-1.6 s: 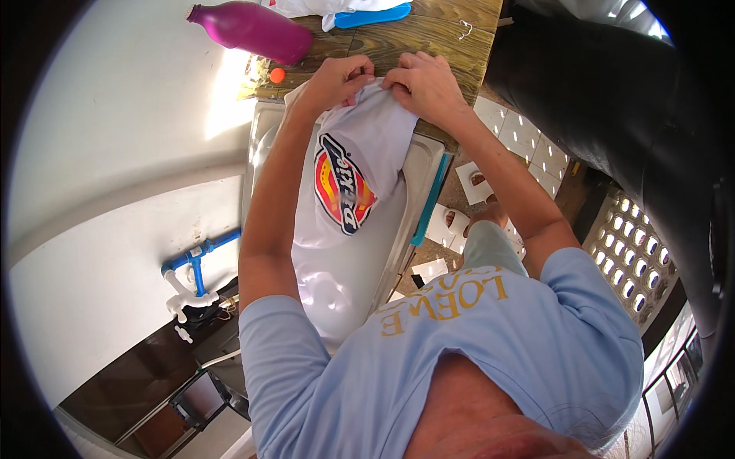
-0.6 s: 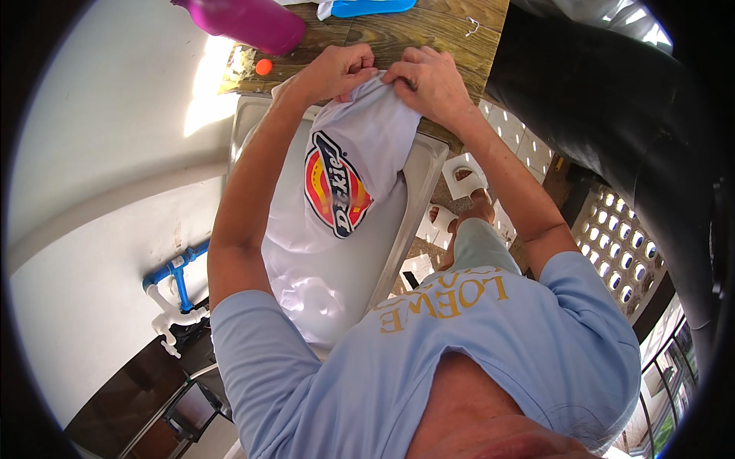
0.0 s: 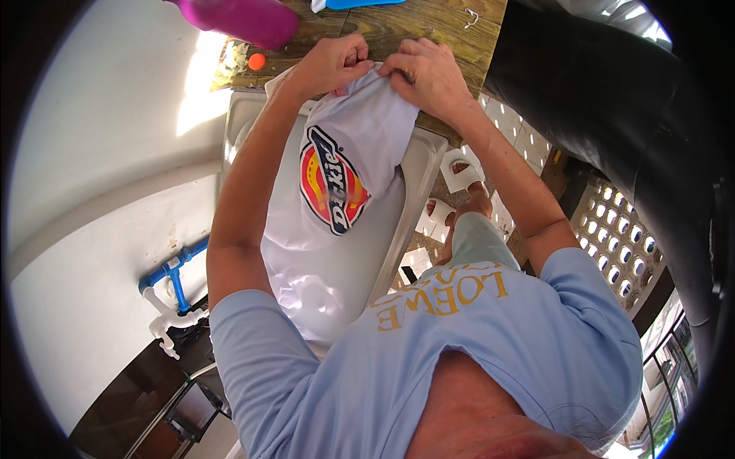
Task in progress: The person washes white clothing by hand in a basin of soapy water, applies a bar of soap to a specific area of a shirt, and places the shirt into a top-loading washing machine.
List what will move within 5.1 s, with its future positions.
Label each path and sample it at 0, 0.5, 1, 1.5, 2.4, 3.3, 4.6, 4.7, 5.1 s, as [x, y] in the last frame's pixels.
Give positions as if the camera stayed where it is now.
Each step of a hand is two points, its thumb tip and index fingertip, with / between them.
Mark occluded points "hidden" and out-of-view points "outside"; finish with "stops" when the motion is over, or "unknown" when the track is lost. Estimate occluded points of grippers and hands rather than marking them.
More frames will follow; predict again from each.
white T-shirt with Dickies logo: [350, 154] [351, 153] [351, 152] [283, 220] [324, 197] [294, 226] [304, 220] [322, 209] [301, 214]
left hand: [368, 64]/[360, 61] [367, 62]/[359, 60] [365, 69]/[365, 59] [214, 209]/[219, 213] [290, 201]/[285, 209] [281, 162]/[291, 176] [272, 161]/[286, 177] [261, 185]/[279, 201] [248, 210]/[273, 217]
right hand: [397, 75]/[388, 73] [398, 74]/[387, 71] [396, 71]/[381, 64] [282, 172]/[274, 171] [299, 168]/[304, 161] [280, 182]/[278, 192] [284, 164]/[298, 171] [272, 172]/[295, 178] [259, 173]/[283, 179]

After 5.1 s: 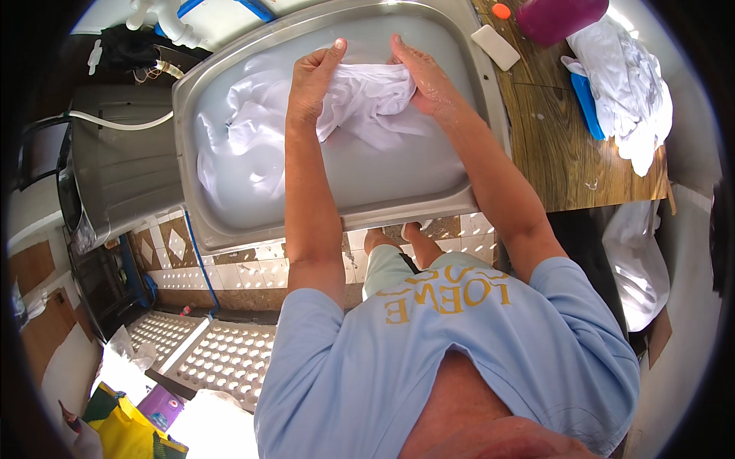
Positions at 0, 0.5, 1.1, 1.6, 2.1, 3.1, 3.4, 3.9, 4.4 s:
white T-shirt with Dickies logo: [365, 98] [363, 92] [338, 101] [343, 102] [335, 101] [370, 112] [369, 102] [343, 96] [342, 99]
left hand: [342, 39]/[341, 69] [332, 41]/[328, 67] [402, 58]/[397, 68] [397, 58]/[390, 67] [381, 55]/[379, 66] [361, 46]/[349, 75] [355, 50]/[346, 78] [425, 63]/[406, 85] [391, 50]/[384, 62]
right hand: [395, 38]/[396, 65] [392, 52]/[401, 61] [396, 49]/[379, 59] [408, 51]/[403, 70] [389, 55]/[373, 61] [392, 44]/[393, 66] [403, 37]/[403, 58] [393, 43]/[391, 64] [395, 53]/[383, 70]

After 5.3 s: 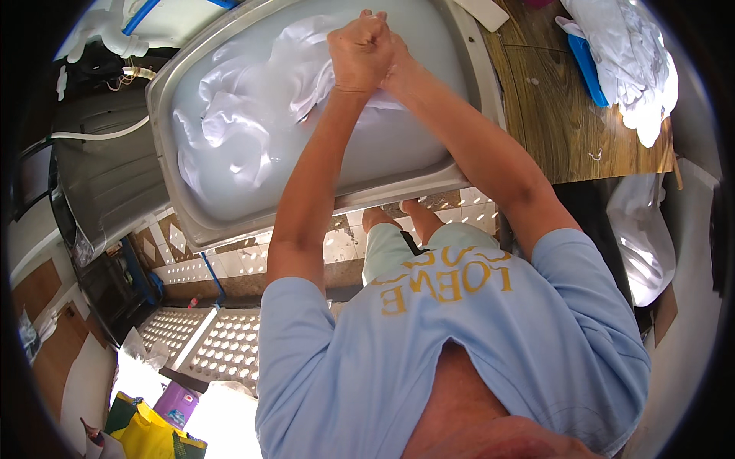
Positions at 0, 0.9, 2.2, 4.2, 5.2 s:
white T-shirt with Dickies logo: [315, 75] [342, 73] [371, 59] [362, 61] [341, 69]
white bar of soap: [483, 11] [483, 11] [468, 5] [488, 16] [488, 16]
left hand: [389, 29]/[374, 46] [318, 15]/[307, 44] [451, 6]/outside [345, 24]/[338, 36] [399, 10]/[388, 18]
right hand: [373, 12]/[361, 28] [374, 1]/[366, 27] [478, 19]/outside outside/[402, 16] [413, 5]/[382, 9]

